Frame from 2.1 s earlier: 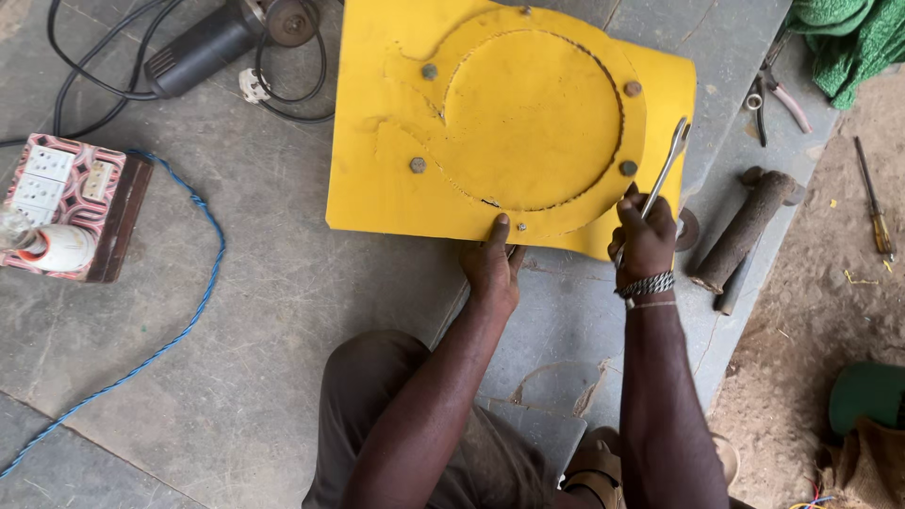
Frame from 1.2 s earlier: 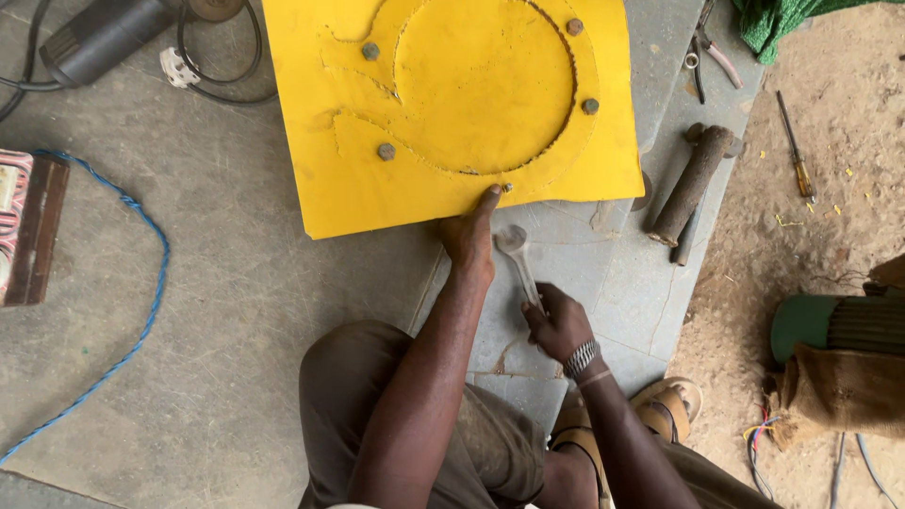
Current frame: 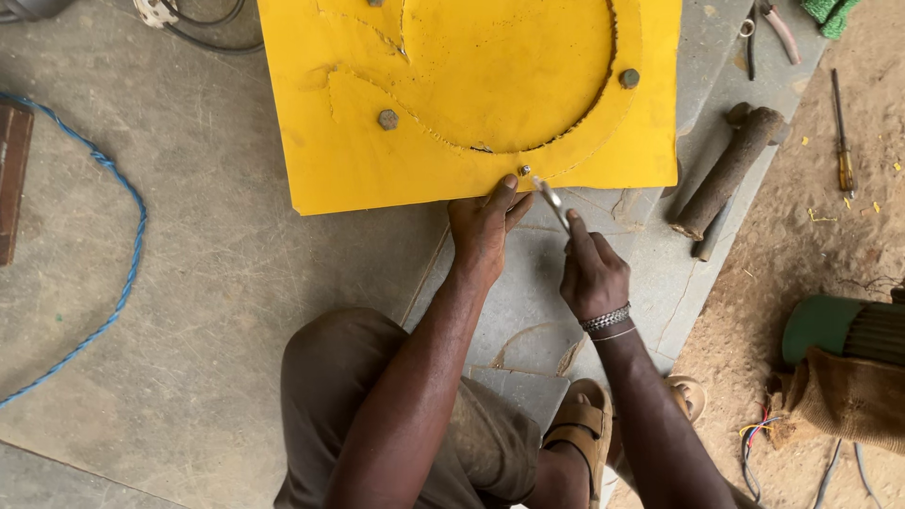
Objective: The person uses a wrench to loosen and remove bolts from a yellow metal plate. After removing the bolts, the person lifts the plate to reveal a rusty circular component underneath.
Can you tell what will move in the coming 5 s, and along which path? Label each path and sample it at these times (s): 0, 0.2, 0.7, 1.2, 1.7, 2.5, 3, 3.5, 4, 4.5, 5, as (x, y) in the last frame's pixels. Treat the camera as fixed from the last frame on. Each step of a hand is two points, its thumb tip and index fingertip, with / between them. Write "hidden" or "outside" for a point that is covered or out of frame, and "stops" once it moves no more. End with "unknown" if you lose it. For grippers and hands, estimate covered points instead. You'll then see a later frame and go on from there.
silver open-ended wrench: (563, 221) (564, 240) (574, 259) (561, 239) (567, 222) (555, 228) (566, 241) (580, 267) (575, 269) (547, 257) (545, 246)
yellow sheet with bolted ring: (474, 42) (468, 46) (475, 91) (475, 80) (473, 71) (475, 53) stops
left hand: (513, 179)/(504, 162) (512, 182)/(506, 169) (510, 188)/(507, 180) (511, 189)/(509, 183) (512, 186)/(507, 175) (500, 187)/(516, 185) (498, 193)/(513, 187) (496, 186)/(514, 181) (487, 194)/(513, 186) (491, 201)/(514, 191) (465, 193)/(496, 180)
right hand: (576, 245)/(578, 214) (584, 247)/(579, 222) (578, 244)/(578, 221) (570, 242)/(573, 223) (586, 237)/(575, 217) (566, 231)/(564, 211) (574, 238)/(569, 217) (584, 240)/(567, 217) (566, 235)/(551, 210) (554, 233)/(544, 208) (549, 226)/(544, 205)

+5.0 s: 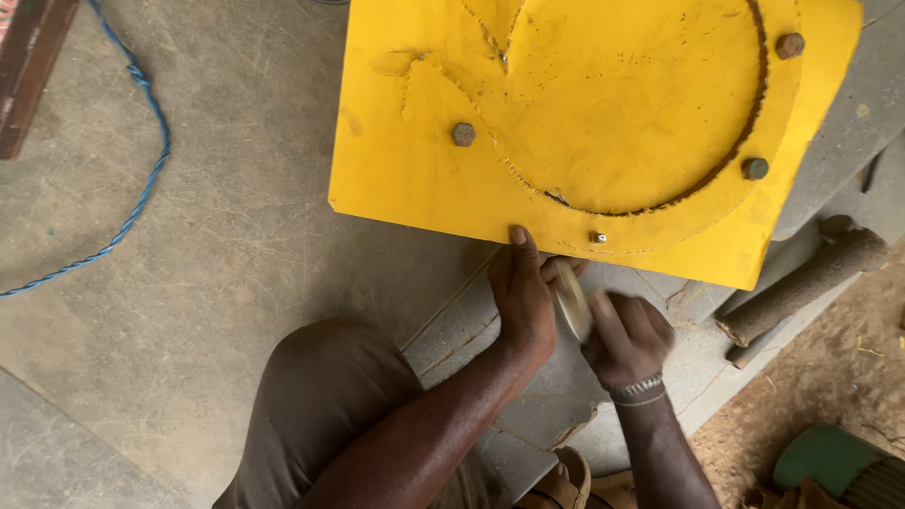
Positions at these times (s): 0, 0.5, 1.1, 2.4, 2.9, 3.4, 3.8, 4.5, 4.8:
silver open-ended wrench: (583, 317) (569, 316) (578, 310) (572, 314) (615, 340) (608, 373) (586, 305) (598, 305) (627, 309)
left hand: (515, 232)/(552, 223) (518, 231)/(557, 231) (515, 237)/(548, 227) (522, 234)/(547, 229) (543, 237)/(555, 232) (540, 233)/(550, 227) (538, 232)/(546, 233) stops
right hand: (594, 295)/(598, 274) (578, 309)/(585, 281) (575, 316)/(598, 290) (584, 317)/(582, 300) (600, 327)/(601, 318) (596, 324)/(594, 319) (588, 315)/(589, 303) (607, 314)/(605, 305) (627, 311)/(629, 302)

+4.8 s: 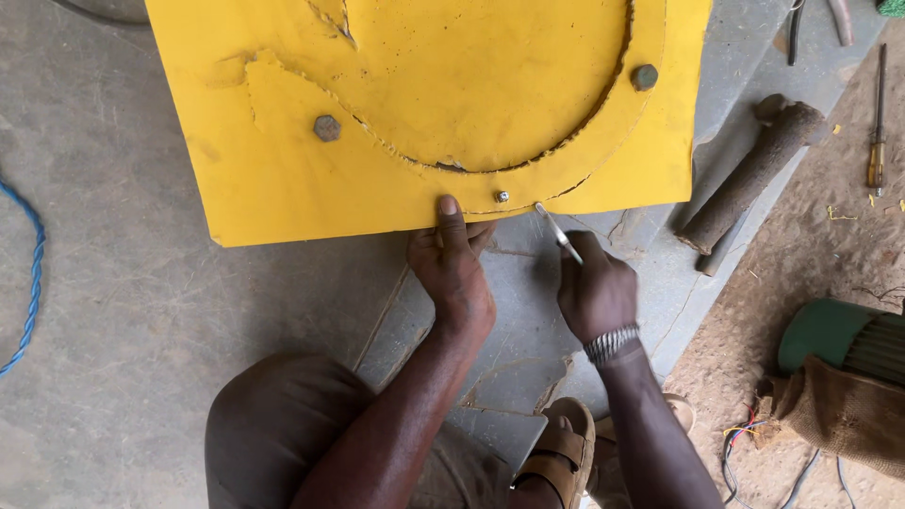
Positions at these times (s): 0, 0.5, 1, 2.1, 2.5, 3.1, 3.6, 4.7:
silver open-ended wrench: (571, 252) (574, 244) (584, 200) (640, 278) (603, 310) (576, 271) (582, 288) (582, 276)
yellow sheet with bolted ring: (431, 40) (433, 38) (447, 13) (430, 73) (435, 86) (436, 95) stops
left hand: (447, 199)/(464, 188) (445, 198)/(449, 179) (388, 148)/(365, 133) (524, 235)/(550, 185) (516, 232)/(549, 172) (530, 244)/(550, 167) (539, 280)/(550, 166) (494, 297)/(543, 154)
right hand: (571, 254)/(572, 244) (581, 249)/(578, 234) (551, 200)/(559, 170) (601, 293)/(621, 249) (570, 305)/(610, 265) (575, 303)/(618, 272) (563, 312)/(606, 282) (567, 299)/(619, 267)

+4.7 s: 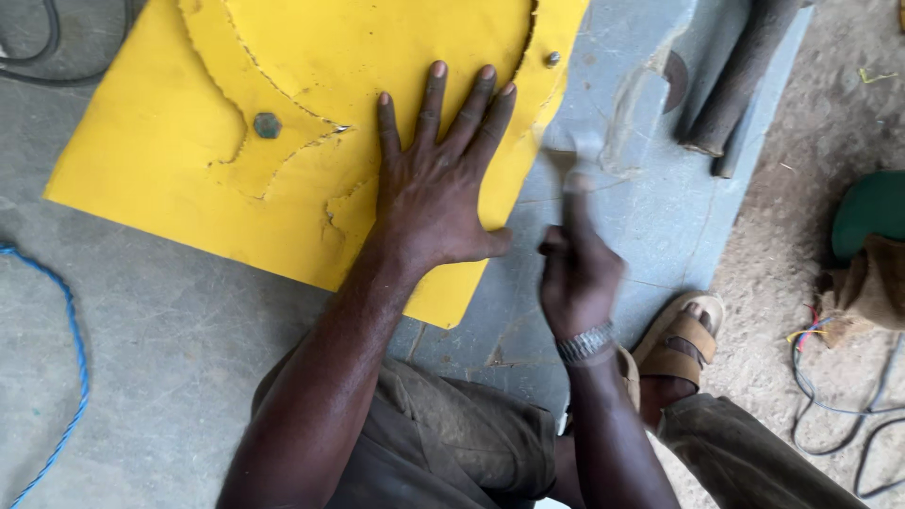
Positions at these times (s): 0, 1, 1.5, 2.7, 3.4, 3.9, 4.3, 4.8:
silver open-ended wrench: (574, 205) (560, 221) (581, 227) (612, 203) (553, 204) (545, 224) (593, 257) (580, 255)
yellow sheet with bolted ring: (375, 59) (351, 66) (353, 69) (357, 62) (346, 72) (342, 73) (341, 81) (327, 81)
left hand: (492, 248)/(501, 90) (499, 253)/(497, 83) (500, 251)/(497, 82) (512, 218)/(508, 91) (508, 231)/(503, 87) (501, 242)/(507, 86) (494, 240)/(505, 83) (461, 193)/(495, 124)
right hand: (566, 232)/(608, 185) (560, 250)/(589, 206) (564, 245)/(608, 195) (589, 228)/(623, 184) (568, 241)/(590, 188) (559, 254)/(585, 203) (553, 259)/(583, 210) (541, 261)/(562, 210)

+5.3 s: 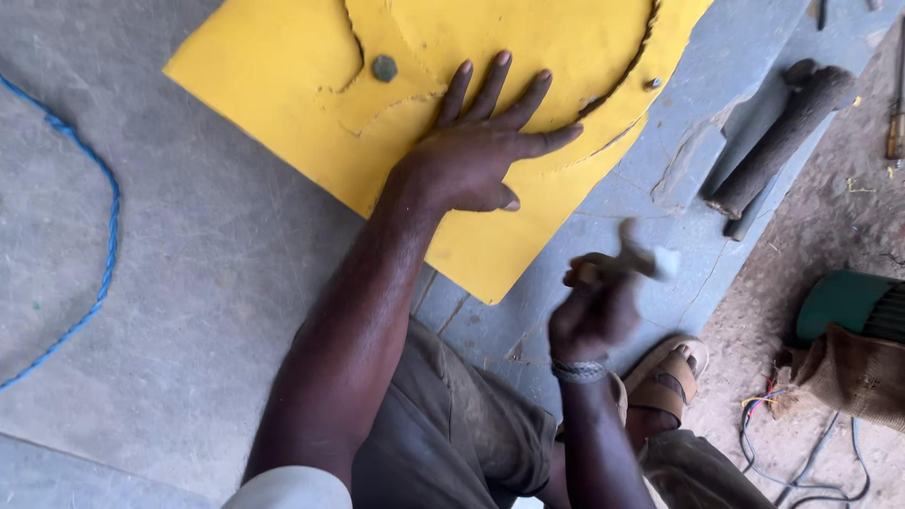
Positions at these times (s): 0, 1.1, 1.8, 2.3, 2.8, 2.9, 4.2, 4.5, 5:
silver open-ended wrench: (617, 271) (577, 230) (560, 221) (567, 214) (575, 206) (578, 204) (652, 87) (748, 179) (619, 229)
yellow sheet with bolted ring: (488, 42) outside outside outside outside outside outside outside outside
left hand: (507, 211)/(579, 130) (499, 188)/(568, 131) (489, 138)/(533, 82) unknown
right hand: (581, 263)/(597, 216) (584, 260)/(610, 213) (540, 243)/(547, 230) unknown

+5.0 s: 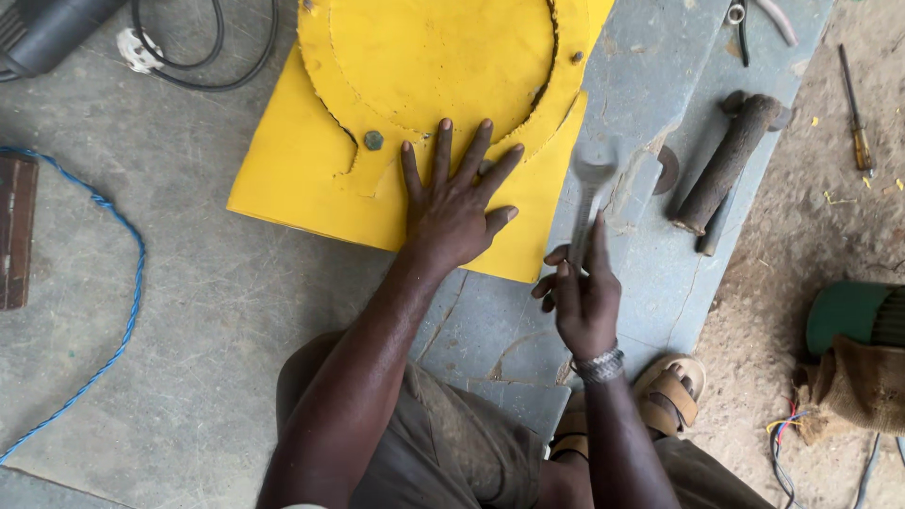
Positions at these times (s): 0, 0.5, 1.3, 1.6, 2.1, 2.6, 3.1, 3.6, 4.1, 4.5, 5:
silver open-ended wrench: (578, 240) (611, 231) (593, 237) (601, 248) (589, 253) (586, 261) (590, 248) (591, 246) (574, 238) (551, 203) (559, 201)
left hand: (512, 214)/(515, 147) (511, 214)/(501, 139) (512, 235)/(494, 135) (507, 243)/(489, 129) (505, 243)/(495, 134) (490, 226)/(500, 144) (480, 219)/(500, 141) (467, 198)/(499, 146) (467, 195)/(498, 146) (464, 206)/(495, 156) (463, 207)/(494, 157)
right hand: (568, 265)/(601, 217) (580, 258)/(597, 219) (574, 269)/(588, 231) (571, 273)/(582, 231) (564, 276)/(568, 251) (564, 276)/(568, 242) (570, 262)/(565, 230) (577, 254)/(564, 232) (575, 230)/(557, 216) (589, 215)/(563, 203) (593, 212)/(569, 202)

